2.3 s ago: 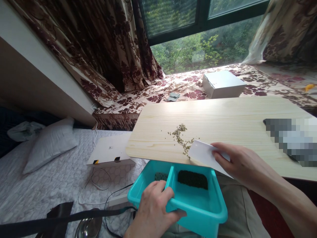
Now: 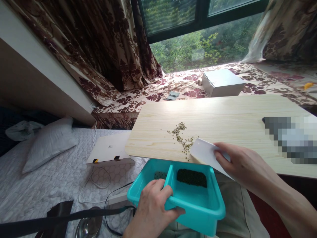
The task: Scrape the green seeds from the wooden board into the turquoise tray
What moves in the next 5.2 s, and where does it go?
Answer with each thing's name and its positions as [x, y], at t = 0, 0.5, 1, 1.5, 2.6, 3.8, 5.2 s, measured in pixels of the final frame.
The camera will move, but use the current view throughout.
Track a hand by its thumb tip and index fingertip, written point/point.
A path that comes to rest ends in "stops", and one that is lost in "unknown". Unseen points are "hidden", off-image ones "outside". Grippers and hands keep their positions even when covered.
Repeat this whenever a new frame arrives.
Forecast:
white plastic scraper: [209, 155] [208, 154] [197, 150] [213, 153] [207, 152] [208, 153] [208, 159]
left hand: [176, 209]/[169, 199] [175, 208]/[168, 199] [170, 205]/[163, 200] [174, 210]/[166, 202] [182, 212]/[172, 202] [179, 211]/[170, 202] [175, 209]/[167, 201]
right hand: [214, 151]/[211, 153] [215, 149]/[212, 151] [204, 146]/[201, 148] [219, 148]/[214, 148] [212, 147]/[208, 149] [215, 148]/[210, 148] [215, 153]/[209, 155]

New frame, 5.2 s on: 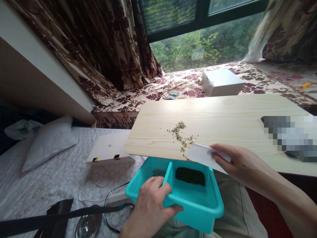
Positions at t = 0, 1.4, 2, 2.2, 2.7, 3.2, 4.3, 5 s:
white plastic scraper: [207, 157] [204, 151] [204, 150] [203, 149] [199, 150] [197, 148] [203, 146] [208, 143]
right hand: [214, 151]/[209, 153] [211, 145]/[205, 147] [208, 144]/[205, 147] [208, 142]/[204, 144] [204, 144]/[201, 146] [201, 143]/[199, 145] [207, 142]/[205, 143] [213, 134]/[209, 138]

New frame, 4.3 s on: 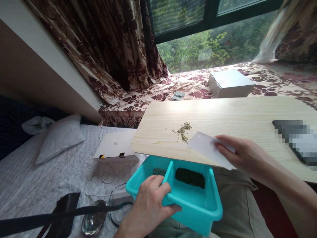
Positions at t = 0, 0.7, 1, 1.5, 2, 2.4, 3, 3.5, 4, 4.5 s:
turquoise two-compartment tray: [174, 189] [183, 193] [186, 192] [187, 192] [186, 192] [181, 190] stops
white plastic scraper: [210, 148] [215, 145] [213, 148] [215, 150] [217, 154] [220, 155] [216, 155] [216, 154] [219, 159] [216, 158]
left hand: [174, 207]/[167, 197] [182, 210]/[177, 201] [185, 209]/[178, 198] [185, 208]/[178, 198] [185, 208]/[178, 197] [179, 203]/[174, 194] stops
right hand: [214, 144]/[211, 145] [219, 136]/[215, 140] [216, 138]/[214, 143] [218, 141]/[215, 146] [220, 145]/[218, 150] [222, 147]/[221, 152] [219, 147]/[217, 151] [219, 147]/[215, 150] [221, 150]/[217, 153] [219, 150]/[214, 153]

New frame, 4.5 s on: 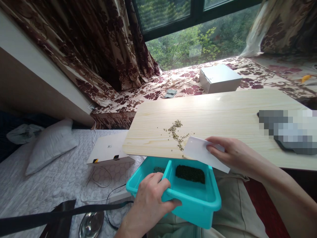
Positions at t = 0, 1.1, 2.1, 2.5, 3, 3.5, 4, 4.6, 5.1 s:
turquoise two-compartment tray: [174, 188] [175, 188] [174, 188] [174, 188] [174, 188] [175, 188] [175, 189] [181, 192] [194, 196]
white plastic scraper: [205, 153] [208, 149] [203, 145] [204, 148] [204, 148] [205, 152] [213, 153] [216, 159] [212, 142]
left hand: [174, 200]/[167, 193] [173, 201]/[167, 193] [174, 201]/[167, 192] [174, 201]/[167, 193] [174, 202]/[168, 193] [174, 202]/[168, 193] [175, 202]/[168, 194] [181, 206]/[174, 196] [194, 223]/[184, 205]
right hand: [207, 146]/[204, 148] [210, 141]/[206, 142] [205, 137]/[202, 140] [206, 140]/[202, 143] [207, 142]/[203, 145] [207, 145]/[204, 149] [218, 145]/[214, 147] [219, 150]/[215, 154] [216, 135]/[212, 135]

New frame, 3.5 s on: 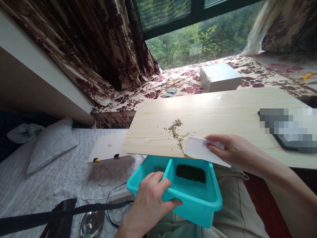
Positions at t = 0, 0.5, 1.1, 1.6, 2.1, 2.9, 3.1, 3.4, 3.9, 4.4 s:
turquoise two-compartment tray: [175, 187] [175, 188] [181, 190] [194, 194] [219, 200] [185, 187] [179, 184] [171, 181] [175, 185] [185, 182]
white plastic scraper: [206, 151] [213, 152] [217, 158] [212, 141] [210, 150] [217, 150] [206, 143] [206, 146] [201, 145] [201, 145]
left hand: [174, 200]/[168, 192] [175, 201]/[169, 193] [181, 204]/[174, 195] [194, 221]/[184, 204] [218, 232]/[206, 211] unknown
right hand: [207, 144]/[204, 148] [218, 144]/[214, 146] [219, 149]/[215, 153] [216, 134]/[212, 134] [207, 143]/[208, 146] [226, 148]/[222, 139] [218, 146]/[212, 137] [213, 147]/[210, 144] [208, 145]/[206, 139] [208, 146]/[206, 142]

